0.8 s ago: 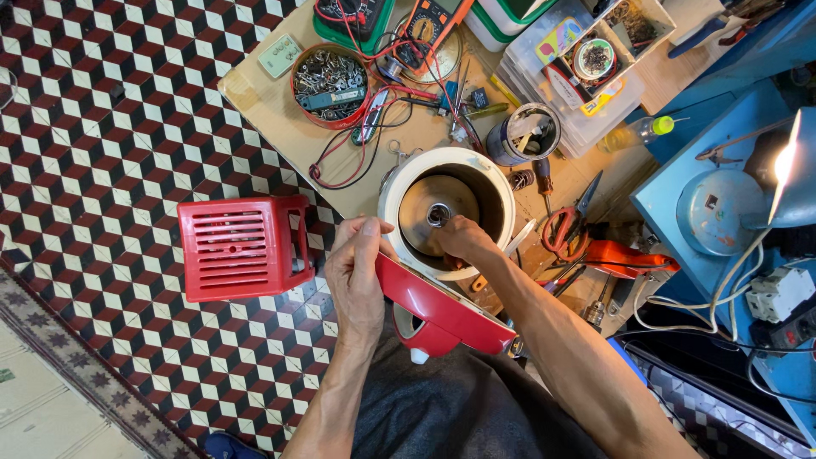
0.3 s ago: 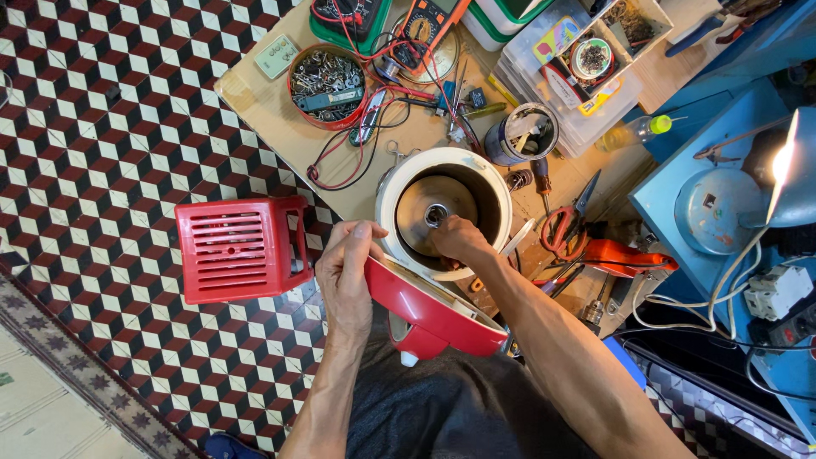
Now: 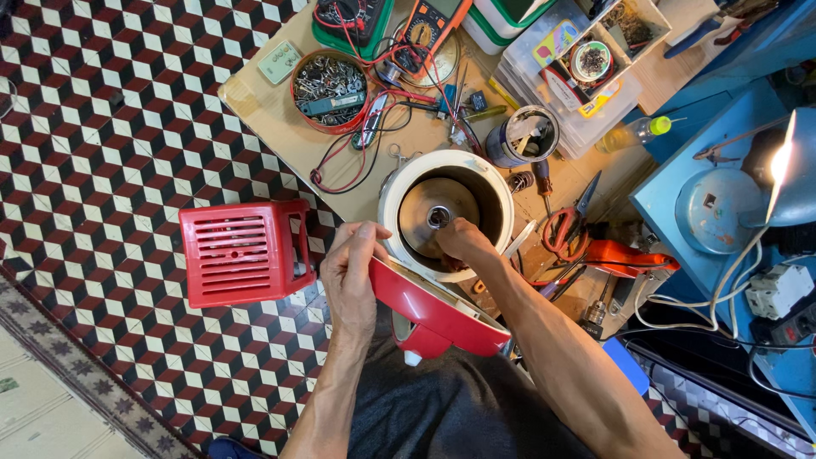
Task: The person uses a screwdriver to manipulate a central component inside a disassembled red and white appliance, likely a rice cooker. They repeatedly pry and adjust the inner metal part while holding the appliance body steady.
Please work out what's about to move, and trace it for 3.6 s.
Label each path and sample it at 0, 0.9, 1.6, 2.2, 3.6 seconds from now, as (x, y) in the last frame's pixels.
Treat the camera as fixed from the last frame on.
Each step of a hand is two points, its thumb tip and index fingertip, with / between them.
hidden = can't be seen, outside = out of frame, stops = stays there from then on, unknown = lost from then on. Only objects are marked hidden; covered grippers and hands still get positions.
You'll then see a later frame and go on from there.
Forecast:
left hand: (368, 231)/(389, 264) (366, 236)/(389, 269) (418, 197)/(393, 157) (413, 197)/(390, 165) (417, 199)/(429, 190)
right hand: (435, 239)/(443, 255) (436, 231)/(438, 247) (439, 238)/(443, 244) (444, 238)/(447, 254) (456, 237)/(461, 255)

